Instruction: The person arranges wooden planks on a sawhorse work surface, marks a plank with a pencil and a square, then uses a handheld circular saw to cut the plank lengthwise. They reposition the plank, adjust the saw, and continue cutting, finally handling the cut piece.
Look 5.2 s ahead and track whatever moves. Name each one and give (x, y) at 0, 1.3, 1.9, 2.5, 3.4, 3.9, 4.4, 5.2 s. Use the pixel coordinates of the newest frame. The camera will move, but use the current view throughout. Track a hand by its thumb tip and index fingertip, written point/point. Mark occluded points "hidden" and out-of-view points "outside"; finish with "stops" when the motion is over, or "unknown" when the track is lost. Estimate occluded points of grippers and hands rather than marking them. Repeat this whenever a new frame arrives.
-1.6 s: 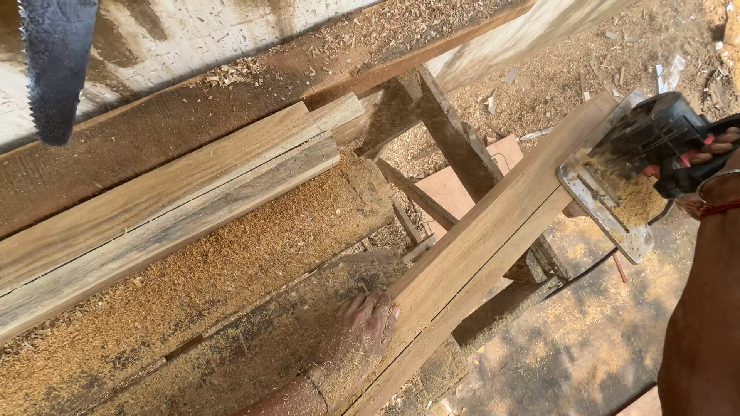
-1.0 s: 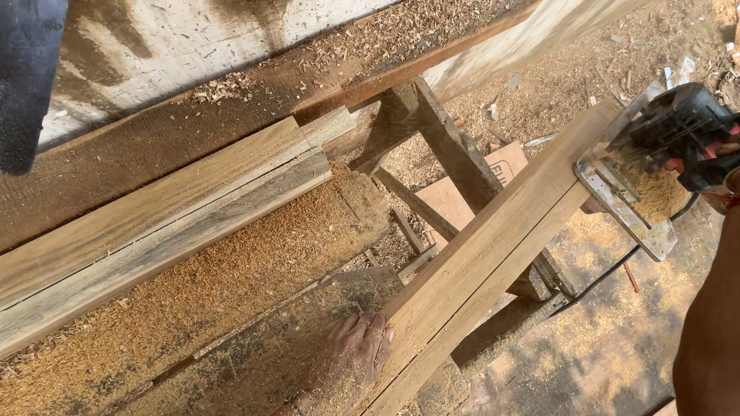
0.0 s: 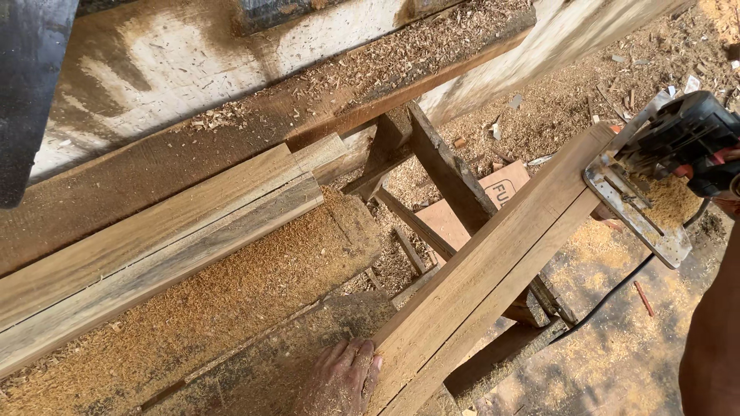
red and black circular saw with wooden base guide: (671, 162) outside outside outside outside outside outside outside
long light-brown plank with a dark lengthwise line: (483, 283) outside outside outside outside outside stops
left hand: (379, 360)/(371, 342) (390, 370)/(369, 323) outside outside outside outside outside outside
right hand: outside/(738, 112) outside outside outside outside outside outside outside

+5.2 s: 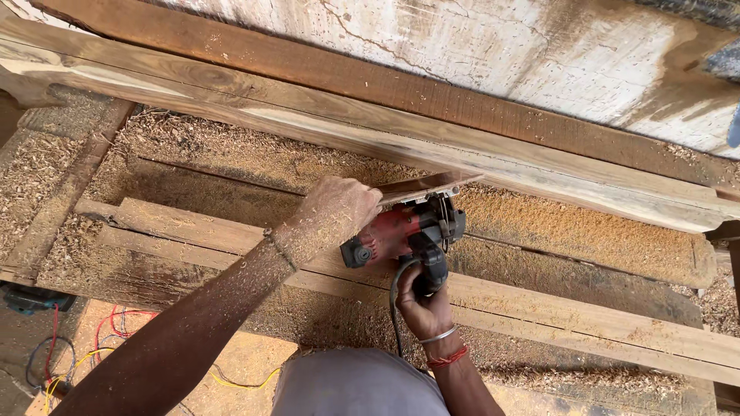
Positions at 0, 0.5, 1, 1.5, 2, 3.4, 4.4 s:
red and black circular saw with wooden base guide: (414, 229) (401, 232) (410, 222) (404, 227) (395, 232) (390, 242) (400, 240)
left hand: (375, 209)/(363, 205) (365, 224)/(354, 206) (398, 212)/(403, 179) (394, 200)/(401, 179) (396, 204)/(405, 172) (392, 205)/(398, 178) (401, 202)/(404, 185)
right hand: (434, 259)/(418, 253) (441, 290)/(420, 311) (418, 227)/(425, 214) (414, 206)/(404, 215) (413, 203)/(407, 219) (403, 204)/(403, 214) (412, 215)/(415, 219)

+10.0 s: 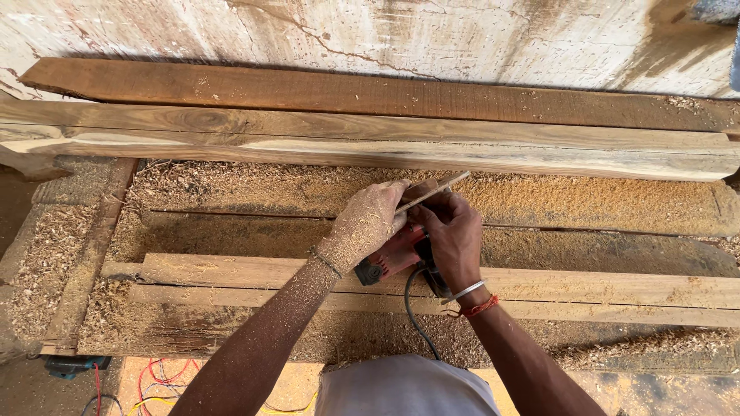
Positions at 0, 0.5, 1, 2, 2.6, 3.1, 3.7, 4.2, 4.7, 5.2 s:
red and black circular saw with wooden base guide: (407, 240) (406, 239) (403, 237) (401, 241) (420, 242) (416, 242) (411, 246) (421, 237) (412, 255) (338, 278)
small dark metal nut: hidden hidden hidden hidden hidden hidden hidden (468, 226) (493, 267) hidden
left hand: (402, 217)/(402, 183) (400, 219)/(402, 183) (402, 216)/(399, 187) (400, 210)/(396, 181) (424, 211)/(418, 191) (416, 214)/(411, 191) (409, 212)/(418, 172) (420, 214)/(414, 188) (408, 273)/(413, 225) (285, 342)/(294, 283)
right hand: (419, 209)/(422, 205) (418, 211)/(419, 205) (418, 213)/(423, 205) (417, 207)/(420, 206) (432, 207)/(443, 200) (426, 206)/(431, 200) (435, 202)/(428, 200) (477, 207)/(463, 214) (503, 256)/(489, 258) (476, 240)/(468, 238)

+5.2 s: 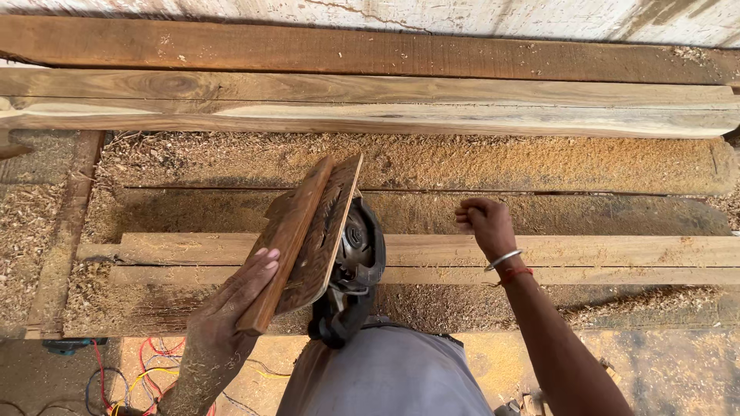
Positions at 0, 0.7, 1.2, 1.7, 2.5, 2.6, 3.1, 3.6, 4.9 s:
red and black circular saw with wooden base guide: (326, 252) (306, 265) (315, 267) (348, 262) (303, 270) (304, 268) (294, 279) (296, 284) (303, 302)
left hand: (274, 319)/(278, 260) (262, 326)/(288, 278) (266, 328)/(296, 282) (280, 305)/(262, 265) (226, 309)/(221, 274) (226, 309)/(222, 275) (215, 306)/(215, 271) (218, 306)/(220, 272) (195, 325)/(223, 292)
right hand: (469, 205)/(460, 204) (411, 195)/(398, 206) (359, 193)/(366, 212) (376, 165)/(387, 193) (353, 186)/(346, 202) (354, 185)/(350, 205) (356, 199)/(352, 207) (355, 205)/(360, 219) (364, 223)/(363, 234)

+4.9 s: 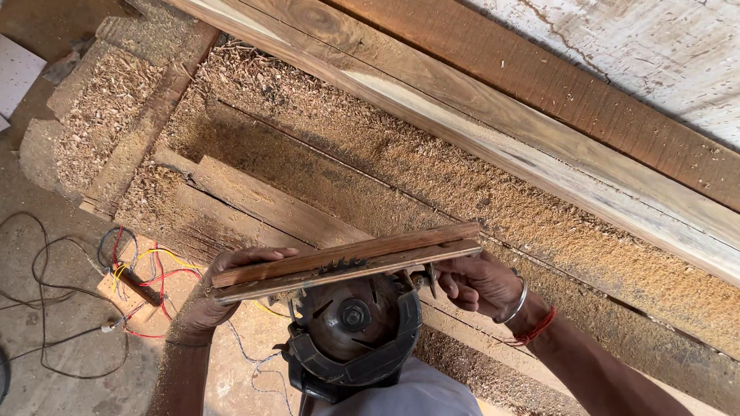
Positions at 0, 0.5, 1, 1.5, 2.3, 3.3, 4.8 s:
red and black circular saw with wooden base guide: (353, 312) (354, 303) (351, 291) (349, 286) (348, 286) (349, 286) (344, 279)
left hand: (248, 293)/(279, 259) (266, 293)/(281, 252) (268, 280)/(283, 238) (268, 276)/(281, 236) stops
right hand: (443, 260)/(437, 269) (436, 258)/(434, 248) (440, 250)/(441, 245) (442, 245)/(442, 238) (433, 242)/(434, 240) (437, 240)/(439, 235) (457, 254)/(446, 251)

